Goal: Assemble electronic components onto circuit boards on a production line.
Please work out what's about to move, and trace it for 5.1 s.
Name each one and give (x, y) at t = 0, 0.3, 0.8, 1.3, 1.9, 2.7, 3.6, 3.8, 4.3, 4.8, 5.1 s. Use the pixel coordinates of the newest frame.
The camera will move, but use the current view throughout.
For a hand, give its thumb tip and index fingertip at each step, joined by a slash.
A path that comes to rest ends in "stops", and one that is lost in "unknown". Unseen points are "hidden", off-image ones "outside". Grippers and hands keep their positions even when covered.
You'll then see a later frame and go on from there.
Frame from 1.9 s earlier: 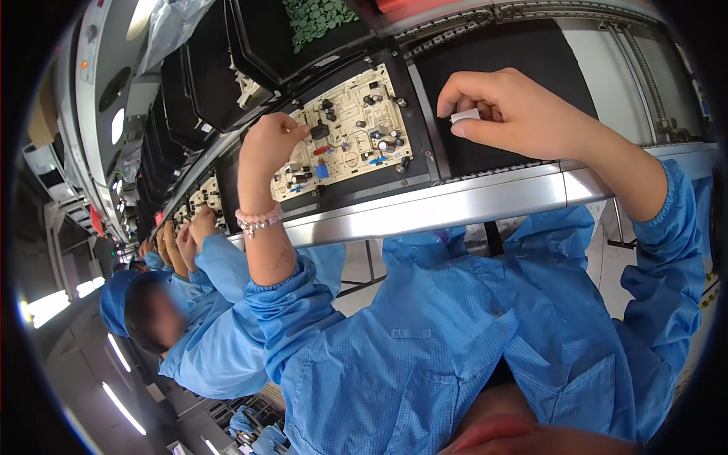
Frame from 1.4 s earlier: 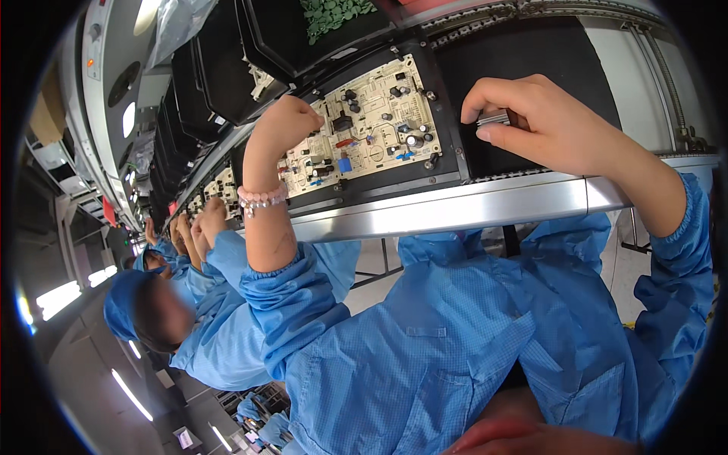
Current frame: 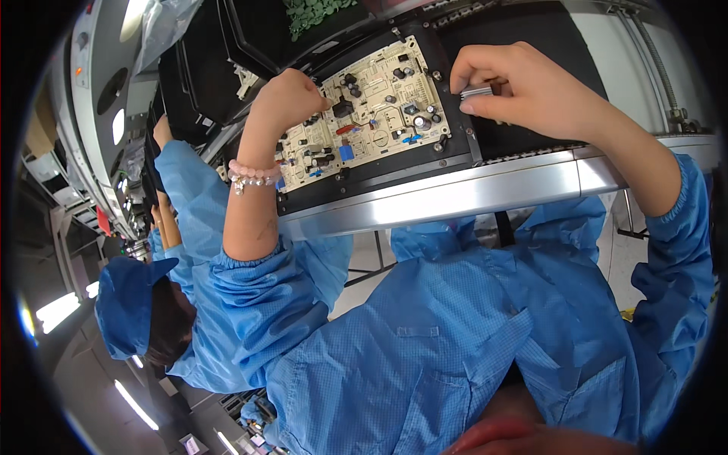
silver finned heat sink: (477, 91) (447, 69) (425, 76) (421, 74) hidden hidden hidden hidden (449, 87) (464, 86) (464, 86)
green disc component: hidden hidden hidden hidden (279, 32) (344, 116) hidden hidden hidden hidden hidden
left hand: (325, 103)/(310, 108) (326, 90)/(313, 87) (329, 18)/(326, 10) (311, 20)/(311, 15) (272, 55)/(280, 36) (335, 152)/(334, 135) (376, 164)/(377, 151) (380, 166)/(380, 152) (368, 171)/(369, 152) (373, 123)/(374, 115) (370, 118)/(370, 112)
right hand: (474, 106)/(461, 91) (453, 78)/(432, 68) (439, 80)/(419, 68) (431, 72)/(409, 64) (432, 67)/(422, 67) (415, 77)/(422, 73) (457, 81)/(448, 77) (460, 84)/(451, 79) (461, 87)/(450, 80) unknown

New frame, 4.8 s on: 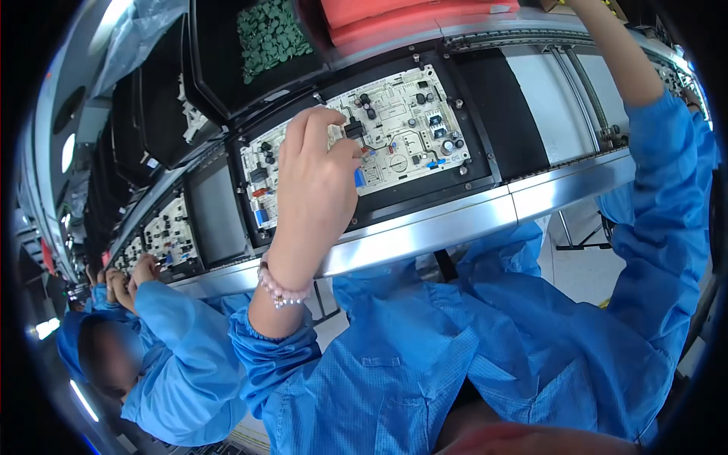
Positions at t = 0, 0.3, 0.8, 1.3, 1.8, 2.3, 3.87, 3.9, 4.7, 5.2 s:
yellow transformer: hidden hidden hidden hidden (479, 47) (452, 116) (490, 109) stops
white plastic connector: hidden hidden hidden hidden hidden (204, 123) hidden hidden (310, 145) (289, 149)
left hand: (348, 165)/(350, 156) (346, 160)/(345, 154) (368, 152)/(370, 150) (201, 72)/(190, 61) (193, 123)/(188, 123) (212, 123)/(202, 107) (317, 159)/(324, 148) (317, 158)/(325, 149) (294, 152)/(293, 135) (272, 145)/(276, 134)
right hand: outside outside outside outside (502, 40)/(463, 27) (471, 125)/(448, 105) outside outside outside outside

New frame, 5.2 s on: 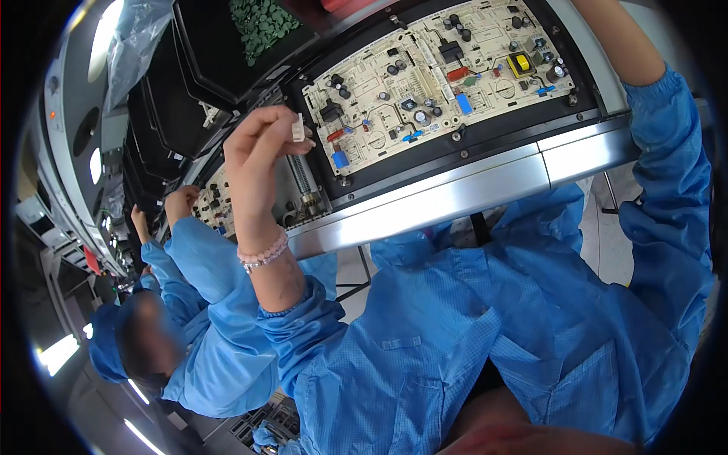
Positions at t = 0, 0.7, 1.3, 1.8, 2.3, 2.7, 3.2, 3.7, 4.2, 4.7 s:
white plastic connector: (298, 129) (306, 108) (314, 107) (339, 109) stops
silver finned heat sink: hidden hidden hidden hidden (394, 56) (410, 71) (427, 68) (431, 79) (436, 90) (436, 90)
left hand: (285, 125)/(289, 112) (301, 103)/(293, 116) (309, 105)/(300, 115) (283, 53)/(275, 79) (275, 55)/(275, 50) (263, 84)/(274, 59) (255, 60)/(252, 47) (237, 68)/(233, 56) (347, 143)/(349, 131) (372, 129)/(370, 122)
right hand: outside outside outside outside (417, 52)/(387, 30) (430, 62)/(416, 64) (453, 73)/(444, 76) (458, 79)/(453, 79) (432, 37)/(414, 31) outside

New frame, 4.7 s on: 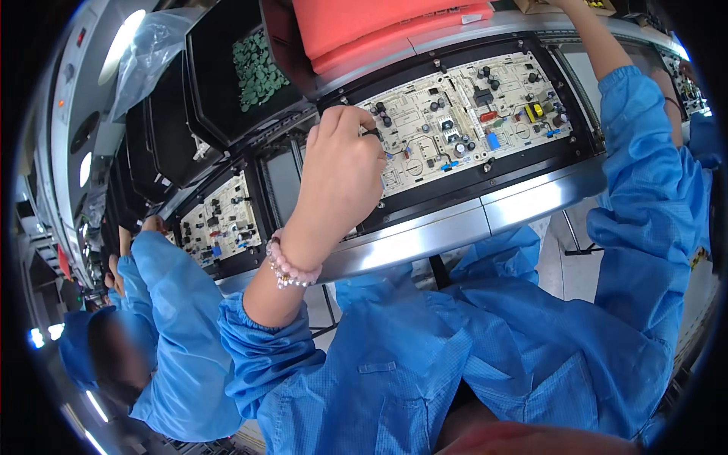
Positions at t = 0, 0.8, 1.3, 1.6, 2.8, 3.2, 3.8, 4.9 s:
yellow transformer: hidden hidden hidden outside (403, 161) (394, 172) (401, 167) (393, 169)
white plastic connector: hidden hidden hidden hidden (191, 136) (213, 158) (221, 174) (208, 176)
left hand: (375, 164)/(374, 158) (260, 114)/(250, 104) (201, 148)/(196, 148) (201, 152)/(196, 150) (200, 142)/(195, 131) (217, 161)/(212, 153) (228, 178)/(220, 168) (205, 182)/(205, 178)
right hand: outside outside outside outside (461, 98)/(444, 97) (457, 135)/(433, 107) (461, 136)/(448, 128) outside

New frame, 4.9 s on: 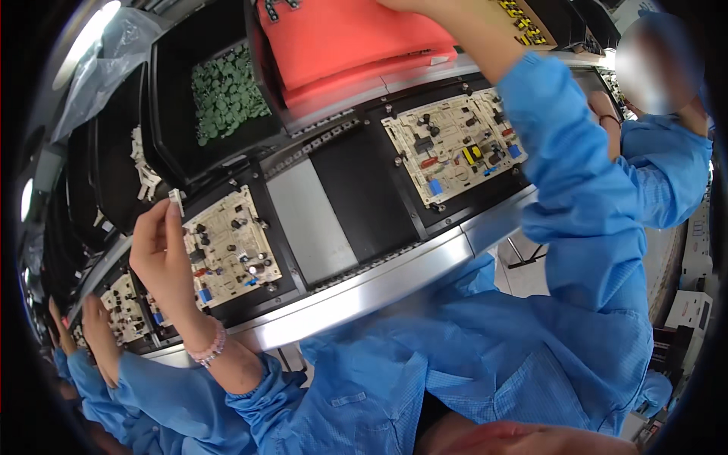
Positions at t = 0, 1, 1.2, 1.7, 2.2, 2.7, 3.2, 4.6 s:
silver finned heat sink: hidden hidden hidden hidden hidden (485, 113) (480, 157) hidden
left hand: (171, 210)/(170, 205) (183, 255)/(179, 255) (188, 251)/(184, 253) (187, 255)/(183, 254) (199, 242)/(197, 242) (322, 50)/(307, 51) (372, 103)/(339, 85) (360, 97)/(358, 80)
right hand: outside (408, 35)/(398, 21) (420, 59)/(411, 50) (399, 80)/(393, 71) (416, 77)/(408, 67) (489, 120)/(475, 114) (482, 164)/(461, 159) (453, 139)/(438, 144)

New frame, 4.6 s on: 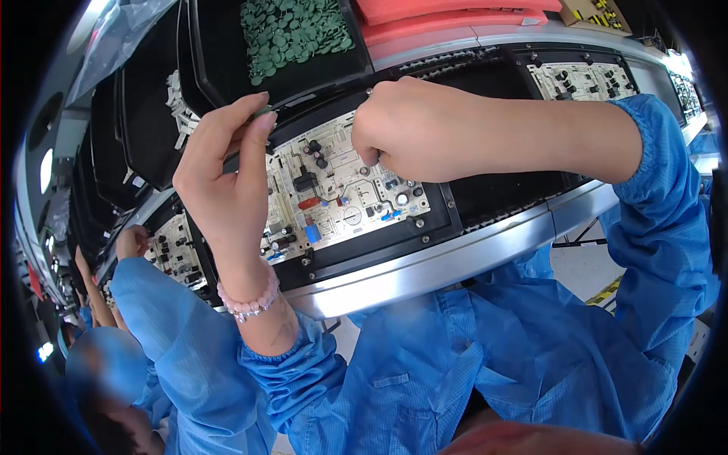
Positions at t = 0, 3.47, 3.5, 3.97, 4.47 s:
green disc component: (264, 111) (369, 209) stops
yellow transformer: hidden hidden hidden (482, 106) (439, 165)
left hand: (263, 118)/(260, 101) (337, 193)/(336, 184) (304, 169)/(301, 159) (175, 141)/(171, 136) (164, 143)/(156, 134)

